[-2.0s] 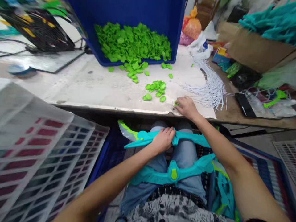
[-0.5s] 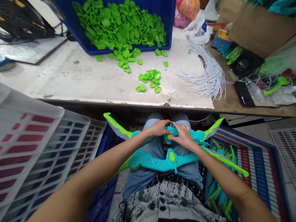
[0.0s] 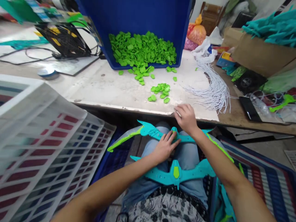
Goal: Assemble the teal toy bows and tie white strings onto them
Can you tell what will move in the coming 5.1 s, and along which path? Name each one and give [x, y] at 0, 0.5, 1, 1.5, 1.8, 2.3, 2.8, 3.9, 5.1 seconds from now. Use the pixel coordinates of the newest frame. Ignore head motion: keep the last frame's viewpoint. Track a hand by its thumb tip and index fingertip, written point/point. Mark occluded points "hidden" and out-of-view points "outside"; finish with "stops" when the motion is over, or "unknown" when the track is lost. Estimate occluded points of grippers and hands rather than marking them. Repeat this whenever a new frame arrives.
teal toy bow with green tips: [176, 173] [175, 172] [176, 164] [177, 163] [177, 162] [174, 166] [165, 163] [163, 162] [168, 163]
small green plastic cap: [166, 101] [177, 105] [178, 121] [176, 164] [176, 164] [171, 164] [165, 164] stops
white string: hidden hidden hidden hidden hidden hidden hidden [242, 138] [229, 138]
white string: hidden hidden hidden hidden hidden hidden hidden [238, 138] [231, 136]
left hand: [173, 145]/[180, 139] [174, 196]/[174, 163] [177, 155]/[171, 158] [180, 157]/[174, 160] [179, 164]/[173, 159] [169, 169]/[176, 163] [154, 171]/[169, 171] [217, 187]/[220, 186] [231, 191]/[227, 191]
right hand: [174, 112]/[172, 109] [178, 103]/[177, 103] [177, 125]/[176, 120] [177, 168]/[175, 163] [175, 167]/[178, 155] [195, 148]/[192, 145] [222, 109]/[227, 105] [244, 193]/[241, 192] [238, 190]/[234, 189]

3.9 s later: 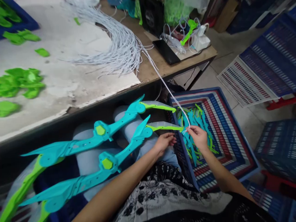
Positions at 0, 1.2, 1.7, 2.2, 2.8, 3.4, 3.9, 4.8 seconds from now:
teal toy bow with green tips: [101, 132] [101, 132] [101, 132] [101, 132] [101, 132] [100, 132] [100, 131] [106, 128]
teal toy bow with green tips: [108, 164] [109, 164] [112, 169] stops
white string: [166, 86] [162, 93] [155, 157] outside stops
white string: [168, 88] [164, 90] [165, 89] [163, 87] [161, 80] [160, 79] [162, 80] [96, 154]
left hand: [174, 137]/[175, 135] [183, 132]/[181, 134] [124, 179]/[117, 192] [106, 180]/[110, 169] [149, 134]/[150, 133] [170, 116]/[173, 114] [160, 119]/[158, 122] [29, 188]/[57, 179]
right hand: [187, 129]/[187, 128] [185, 129]/[184, 129] [185, 131]/[186, 133] [186, 124]/[188, 124] [176, 108]/[177, 108] [174, 109]/[174, 111] [172, 115]/[175, 107] [91, 148]/[76, 144]

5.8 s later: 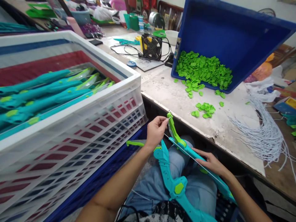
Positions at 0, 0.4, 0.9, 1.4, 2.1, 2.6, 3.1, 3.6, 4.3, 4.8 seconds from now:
teal toy bow with green tips: [201, 162] [199, 162] [196, 164] [190, 162] [203, 169] [204, 170] [208, 175] [211, 189] [200, 178] [200, 178]
white string: [141, 196] [141, 196] [141, 196] [141, 196] [141, 196] [141, 196] [141, 196] [141, 196] [152, 194] [144, 180]
white string: [192, 158] [194, 162] [181, 160] [170, 113] [206, 169] [212, 174] [217, 185] [218, 205] [158, 186] [158, 186]
left hand: [169, 119]/[168, 122] [171, 119]/[167, 117] [166, 123]/[163, 122] [165, 126]/[170, 128] [167, 116]/[165, 119] [165, 116]/[164, 118] [169, 122]/[169, 123] [168, 127]/[169, 129] [140, 188]/[139, 188] [135, 183]/[133, 182]
right hand: [195, 159]/[190, 148] [194, 160]/[190, 149] [167, 120]/[168, 123] [197, 91]/[197, 94] [167, 118]/[166, 119] [166, 118]/[162, 116] [172, 121]/[168, 124] [173, 127]/[170, 131] [165, 146]/[166, 141] [135, 179]/[139, 177]

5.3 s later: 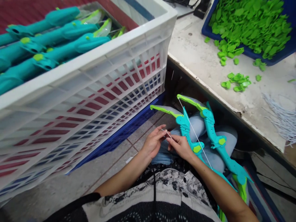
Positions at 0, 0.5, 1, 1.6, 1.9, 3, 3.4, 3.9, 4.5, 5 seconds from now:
teal toy bow with green tips: [197, 150] [196, 153] [197, 160] [198, 162] [198, 162] [198, 164] [199, 163] [203, 155] [205, 155] [206, 155]
white string: [170, 136] [178, 150] [175, 162] [179, 157] [180, 156] [183, 154] [183, 152] [204, 148] [209, 150] [219, 157]
left hand: [168, 131]/[165, 126] [169, 134]/[168, 132] [157, 121]/[154, 123] [158, 107]/[158, 107] [159, 105]/[159, 106] [166, 103]/[165, 99] [169, 103]/[166, 100] [179, 93]/[179, 98] [187, 92]/[180, 95] [187, 91]/[182, 93]
right hand: [167, 138]/[166, 144] [176, 118]/[173, 116] [167, 122]/[165, 113] [169, 124]/[167, 116] [170, 124]/[167, 116] [171, 110]/[168, 104] [167, 99]/[167, 103] [194, 86]/[192, 90] [186, 96]/[183, 98] [187, 94]/[182, 90]

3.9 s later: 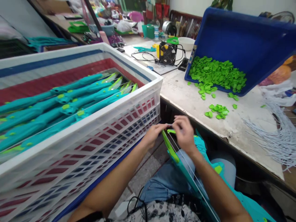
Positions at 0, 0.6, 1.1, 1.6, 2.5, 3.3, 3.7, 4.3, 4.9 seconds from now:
teal toy bow with green tips: [217, 170] [217, 170] [217, 170] [217, 170] [217, 170] [217, 171] [212, 168] [211, 173] [213, 168]
teal toy bow with green tips: [197, 188] [199, 188] [200, 188] [204, 196] [201, 196] [204, 201] [203, 203] [201, 204] [205, 203]
white string: [190, 179] [192, 180] [200, 187] [199, 184] [193, 185] [195, 210] stops
left hand: [167, 126]/[169, 129] [171, 127]/[168, 128] [172, 125]/[169, 127] [176, 130]/[176, 131] [173, 136]/[175, 138] [165, 142]/[164, 131] [171, 165]/[175, 152] [144, 168]/[144, 157] [195, 187]/[196, 184]
right hand: [177, 121]/[176, 123] [172, 129]/[169, 131] [172, 128]/[168, 125] [176, 128]/[174, 131] [176, 134]/[172, 137] [194, 146]/[192, 144] [212, 171]/[210, 160] [210, 175]/[208, 166] [213, 173]/[209, 162]

